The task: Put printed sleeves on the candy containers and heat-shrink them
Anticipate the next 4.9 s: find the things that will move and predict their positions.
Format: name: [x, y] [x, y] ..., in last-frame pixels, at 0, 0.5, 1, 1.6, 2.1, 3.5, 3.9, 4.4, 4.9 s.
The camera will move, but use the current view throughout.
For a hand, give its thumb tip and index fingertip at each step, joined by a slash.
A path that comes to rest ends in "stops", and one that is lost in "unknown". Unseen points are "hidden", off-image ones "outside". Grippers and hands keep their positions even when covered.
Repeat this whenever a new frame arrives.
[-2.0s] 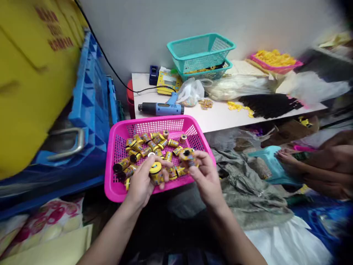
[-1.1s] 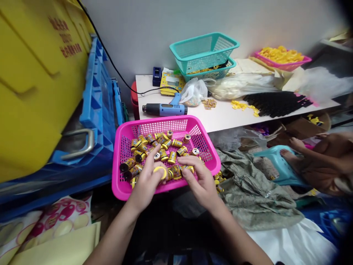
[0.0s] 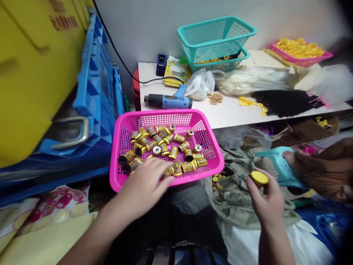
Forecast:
yellow candy container: hidden hidden hidden [180, 180] [254, 170] hidden hidden hidden hidden
yellow candy container: hidden hidden hidden hidden hidden [156, 166] [173, 172] [245, 180] [221, 169]
yellow candy container: hidden hidden hidden hidden hidden [181, 158] [193, 168] [260, 182] [235, 171]
left hand: [175, 179]/[176, 166] [157, 157]/[158, 148] [164, 160]/[164, 154] [178, 177]/[179, 156] [139, 176]/[143, 171] [158, 155]/[162, 157] [175, 159]/[179, 162] [270, 181]/[256, 176] [236, 166]/[226, 165]

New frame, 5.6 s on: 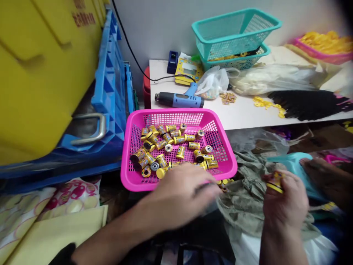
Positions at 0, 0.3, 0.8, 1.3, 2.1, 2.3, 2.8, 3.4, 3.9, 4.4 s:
yellow candy container: hidden hidden [192, 181] [203, 177] hidden hidden hidden hidden hidden hidden
yellow candy container: hidden hidden hidden hidden hidden hidden [163, 159] [171, 173] [258, 207] hidden
yellow candy container: hidden hidden hidden hidden hidden hidden hidden [206, 176] [284, 192] [208, 155]
left hand: [217, 186]/[220, 185] [146, 158]/[146, 157] [191, 178]/[188, 173] [201, 184]/[200, 172] [146, 165]/[149, 159] [148, 170]/[150, 164] [164, 159]/[163, 151] [175, 180]/[171, 164] [262, 217]/[259, 208] unknown
right hand: [281, 177]/[275, 174] [255, 163]/[256, 157] [193, 195]/[192, 165] [208, 176]/[192, 171] [246, 183]/[243, 175] [237, 184]/[237, 177] [185, 168]/[187, 163] [203, 187]/[204, 170] [273, 196]/[286, 187] [208, 167]/[208, 154]

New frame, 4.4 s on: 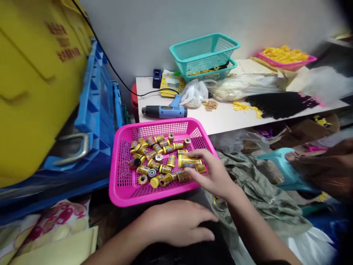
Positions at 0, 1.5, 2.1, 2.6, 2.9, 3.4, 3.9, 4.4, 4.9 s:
yellow candy container: hidden [140, 174] [147, 176] [166, 180] [228, 195] hidden hidden hidden hidden
yellow candy container: hidden [163, 168] [170, 170] [189, 175] [241, 173] hidden hidden hidden hidden
yellow candy container: hidden hidden hidden hidden hidden hidden hidden [140, 162] [154, 179]
yellow candy container: hidden hidden hidden hidden hidden hidden hidden [169, 159] [181, 168]
right hand: [189, 172]/[189, 160] [160, 180]/[167, 166] [170, 174]/[170, 162] [193, 183]/[200, 163] [241, 180]/[242, 170] [226, 157]/[221, 151] [157, 143]/[156, 141] [169, 166]/[165, 150] [184, 178]/[186, 164]

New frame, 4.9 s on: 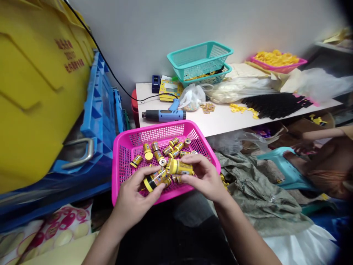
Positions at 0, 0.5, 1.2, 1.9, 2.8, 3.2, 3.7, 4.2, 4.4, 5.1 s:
yellow candy container: [155, 180] [162, 179] [170, 188] [169, 191] [173, 186] [174, 180] [171, 187] hidden hidden hidden
yellow candy container: [180, 168] [198, 175] [171, 213] [180, 219] [176, 208] [173, 203] [178, 210] hidden hidden hidden
left hand: [161, 183]/[158, 169] [165, 184]/[166, 167] [165, 183]/[169, 159] [168, 201]/[177, 181] [156, 190]/[157, 178] [160, 184]/[155, 181] [167, 189]/[162, 180] [152, 162]/[155, 155] [150, 160]/[153, 158] [140, 169]/[136, 160]
right hand: [183, 178]/[185, 164] [206, 179]/[206, 177] [165, 197]/[163, 182] [185, 181]/[161, 212] [175, 194]/[166, 176] [178, 182]/[166, 174] [174, 191]/[163, 182] [232, 180]/[234, 179] [221, 151]/[216, 147] [155, 158]/[151, 149]

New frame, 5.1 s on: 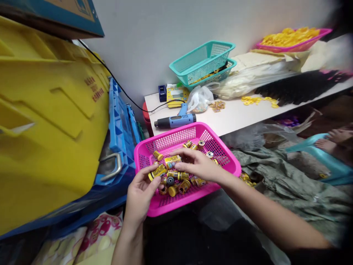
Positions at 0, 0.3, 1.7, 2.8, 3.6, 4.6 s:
yellow candy container: [158, 173] [169, 180] hidden hidden hidden hidden
yellow candy container: [173, 161] [188, 170] hidden hidden hidden hidden
yellow candy container: hidden hidden hidden [165, 177] [181, 183] hidden
yellow candy container: hidden hidden hidden [193, 166] [204, 177] [257, 162]
left hand: [162, 176]/[156, 167] [174, 186]/[164, 178] [254, 244]/[259, 222] [171, 179]/[166, 169] [186, 187]/[179, 176] [163, 171]/[163, 163]
right hand: [173, 164]/[168, 156] [188, 182]/[186, 165] [289, 173]/[286, 167] [192, 177]/[190, 162] [200, 185]/[199, 172] [260, 158]/[257, 160]

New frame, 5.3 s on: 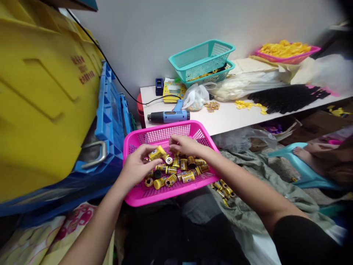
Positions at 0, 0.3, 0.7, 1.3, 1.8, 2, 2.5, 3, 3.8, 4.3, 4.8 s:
yellow candy container: [157, 154] [156, 165] [153, 169] [158, 180] [156, 173] [157, 175] [169, 177] hidden hidden hidden hidden
yellow candy container: hidden hidden [180, 154] [173, 178] [175, 183] [175, 183] [223, 171] hidden hidden hidden hidden
yellow candy container: hidden hidden hidden hidden hidden hidden hidden hidden hidden [180, 154] [182, 176]
yellow candy container: hidden hidden hidden hidden hidden hidden [150, 166] [150, 166] hidden hidden [158, 183]
left hand: [162, 158]/[158, 149] [159, 172]/[152, 163] [154, 174]/[156, 164] [167, 185]/[167, 173] [157, 186]/[160, 171] [157, 186]/[146, 165] [165, 190]/[166, 180] [230, 227]/[234, 222] [152, 178]/[151, 183] [154, 176]/[157, 170] [166, 188]/[163, 177]
right hand: [170, 148]/[169, 148] [168, 157]/[169, 152] [179, 160]/[178, 154] [171, 190]/[170, 171] [179, 193]/[177, 175] [179, 194]/[178, 179] [221, 183]/[230, 172] [258, 184]/[256, 181] [183, 147]/[185, 142] [177, 160]/[176, 150] [181, 188]/[184, 173]

